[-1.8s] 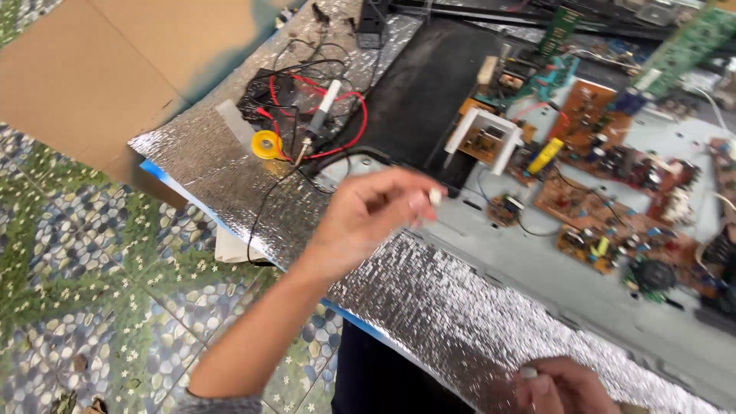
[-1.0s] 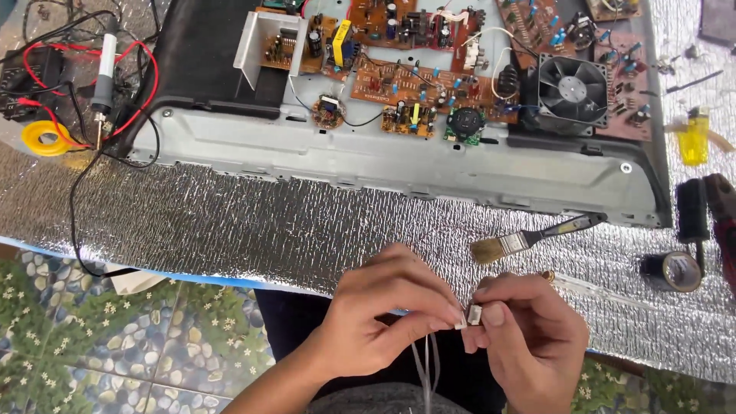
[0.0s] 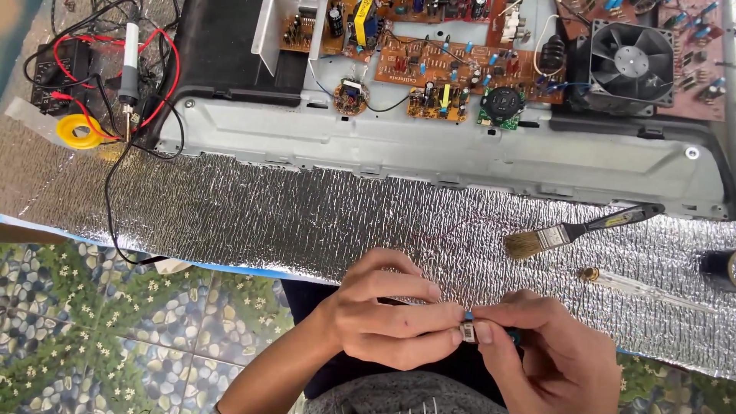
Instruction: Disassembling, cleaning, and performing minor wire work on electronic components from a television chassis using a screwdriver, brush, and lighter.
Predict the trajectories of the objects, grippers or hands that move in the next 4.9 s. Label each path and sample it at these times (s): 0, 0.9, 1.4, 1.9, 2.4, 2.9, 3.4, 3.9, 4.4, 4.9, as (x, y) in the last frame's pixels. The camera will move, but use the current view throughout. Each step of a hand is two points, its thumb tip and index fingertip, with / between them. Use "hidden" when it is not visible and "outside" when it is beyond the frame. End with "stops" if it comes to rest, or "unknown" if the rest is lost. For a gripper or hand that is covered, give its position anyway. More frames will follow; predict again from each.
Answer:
white multi-wire cable with plug: (453, 331) (407, 338) (410, 351) (407, 350) (410, 336) (412, 339) (406, 365) (400, 384) (393, 396) (398, 388)
small circuit board with blue capacitor: (492, 334) (513, 305) (503, 303) (498, 299) (496, 298) (497, 300) (498, 302) (501, 331) (499, 341) (496, 332)
left hand: (458, 324)/(458, 341) (441, 299)/(447, 287) (451, 299)/(462, 299) (449, 291)/(460, 292) (444, 285)/(461, 286) (446, 288)/(463, 291) (451, 299)/(459, 297) (454, 319)/(456, 323) (457, 333)/(452, 333) (452, 321)/(454, 326)
right hand: (480, 332)/(483, 323) (500, 314)/(503, 297) (487, 308)/(485, 300) (484, 303)/(485, 294) (478, 302)/(479, 294) (482, 301)/(476, 297) (483, 303)/(481, 300) (488, 329)/(487, 325) (483, 337)/(485, 333) (484, 334)/(481, 328)

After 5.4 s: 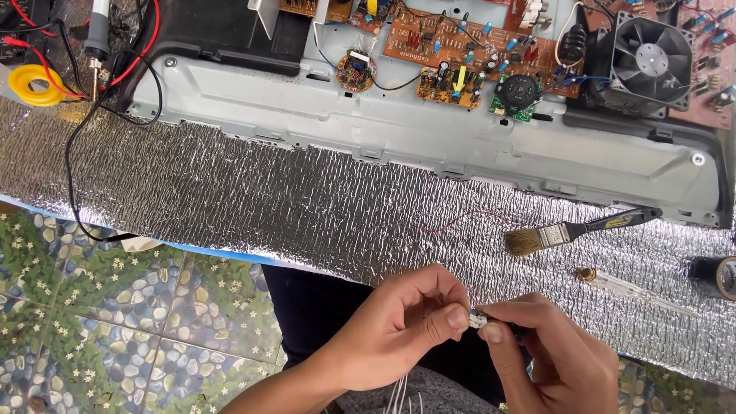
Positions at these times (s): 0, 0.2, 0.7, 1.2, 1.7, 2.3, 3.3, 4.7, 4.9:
white multi-wire cable with plug: (401, 383) (411, 384) (418, 384) (411, 375) (446, 334) (443, 384) (418, 370) (416, 337) (376, 304)
small circuit board with blue capacitor: (504, 327) (504, 323) (498, 320) (497, 306) (507, 315) (510, 320) (501, 316) (479, 276) (481, 257)
left hand: (468, 319)/(465, 321) (466, 313)/(464, 317) (467, 313)/(456, 314) (470, 309)/(463, 306) (493, 340)/(483, 324) (490, 335)/(492, 326) (451, 305)/(449, 308) (442, 312)/(435, 295) (404, 282)/(412, 278)
right hand: (488, 329)/(489, 324) (489, 327)/(488, 318) (485, 319)/(488, 311) (484, 310)/(480, 306) (503, 313)/(501, 306) (511, 312)/(514, 311) (479, 315)/(494, 310) (465, 280)/(467, 276) (469, 264)/(471, 250)

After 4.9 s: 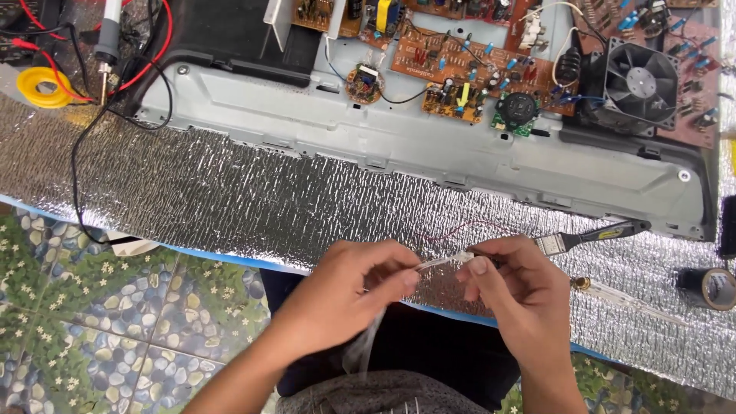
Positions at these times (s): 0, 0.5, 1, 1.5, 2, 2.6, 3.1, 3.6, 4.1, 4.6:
white multi-wire cable with plug: (385, 301) (355, 205) (370, 243) (372, 233) (367, 264) (410, 263) (419, 267) (308, 203) outside (101, 3)
small circuit board with blue capacitor: (485, 259) (436, 242) (449, 260) (445, 263) (442, 262) (446, 261) (447, 262) (460, 256) (464, 254) (452, 278)
left hand: (414, 280)/(421, 277) (349, 207)/(350, 206) (364, 238)/(336, 251) (367, 215)/(343, 227) (365, 244)/(377, 209) (395, 270)/(398, 266) (409, 264)/(401, 270) (313, 201)/(318, 203) outside (102, 9)/outside
right hand: (474, 265)/(475, 252) (432, 256)/(426, 240) (437, 263)/(442, 264) (429, 267)/(439, 273) (428, 267)/(433, 270) (432, 262)/(433, 270) (438, 262)/(439, 270) (455, 256)/(455, 262) (464, 256)/(461, 260) (444, 276)/(444, 278)

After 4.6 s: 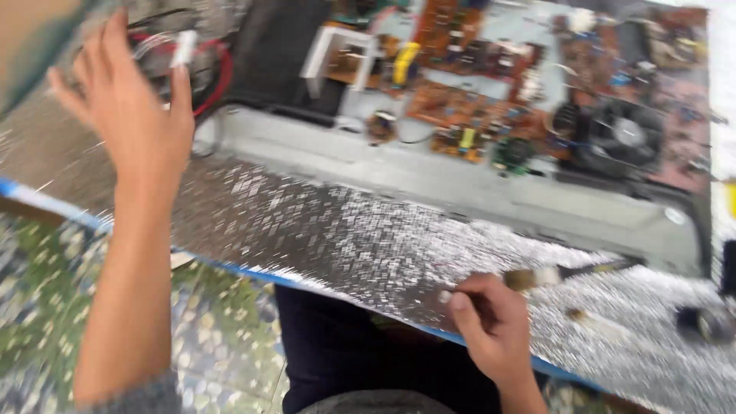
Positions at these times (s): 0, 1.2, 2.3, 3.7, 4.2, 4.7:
small circuit board with blue capacitor: (458, 300) (432, 237) (437, 249) (440, 253) (437, 256) (434, 261)
left hand: (178, 70)/(122, 17) (425, 250)/(432, 226) (426, 258)/(426, 235) (429, 262)/(431, 239) (439, 267)/(440, 243) (432, 251)/(433, 250)
right hand: (451, 298)/(451, 300) (458, 272)/(455, 254) (459, 262)/(460, 255) (472, 259)/(449, 258) (448, 264)/(443, 266) (438, 274)/(433, 265)

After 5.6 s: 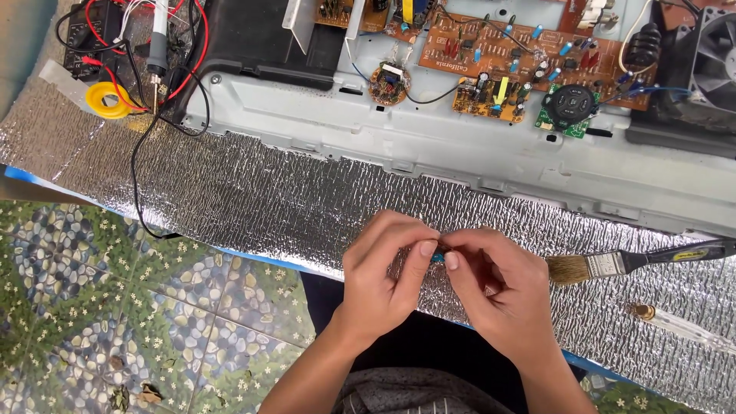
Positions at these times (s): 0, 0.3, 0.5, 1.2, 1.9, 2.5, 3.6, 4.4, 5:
thin red wire: hidden hidden hidden (436, 267) (451, 269) (455, 276) hidden (437, 256) (437, 255)
left hand: (433, 244)/(432, 237) (430, 248)/(431, 239) (433, 250)/(432, 247) (420, 273)/(426, 262) (423, 273)/(436, 265) (446, 283)/(442, 269) (432, 276)/(420, 217) (425, 263)/(440, 199) (424, 256)/(433, 197)
right hand: (447, 261)/(443, 245) (447, 263)/(448, 248) (449, 267)/(452, 256) (448, 281)/(442, 273) (456, 274)/(459, 263) (458, 287)/(460, 276) (459, 280)/(449, 255) stops

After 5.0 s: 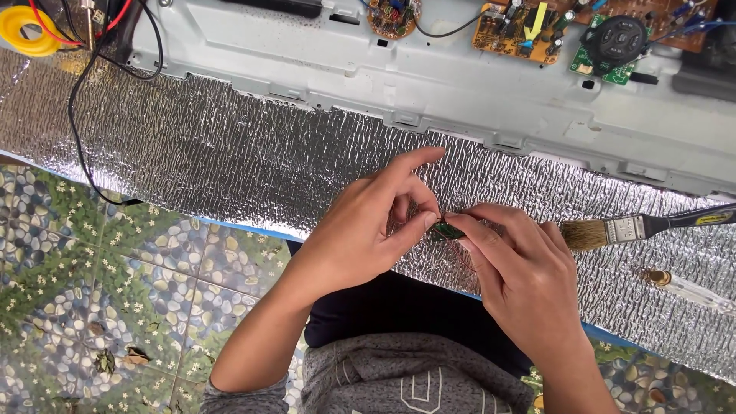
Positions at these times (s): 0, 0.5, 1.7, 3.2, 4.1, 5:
small circuit board with blue capacitor: (449, 230) (454, 236) (462, 228) outside outside (496, 184)
thin red wire: (443, 217) (445, 220) (480, 273) outside outside hidden
left hand: (429, 221)/(441, 150) (427, 220)/(442, 153) (441, 241)/(456, 209) outside (716, 91)/outside (476, 225)/(501, 193)
right hand: (465, 242)/(453, 218) (470, 247)/(459, 222) (495, 298)/(489, 283) outside outside (540, 382)/(580, 369)

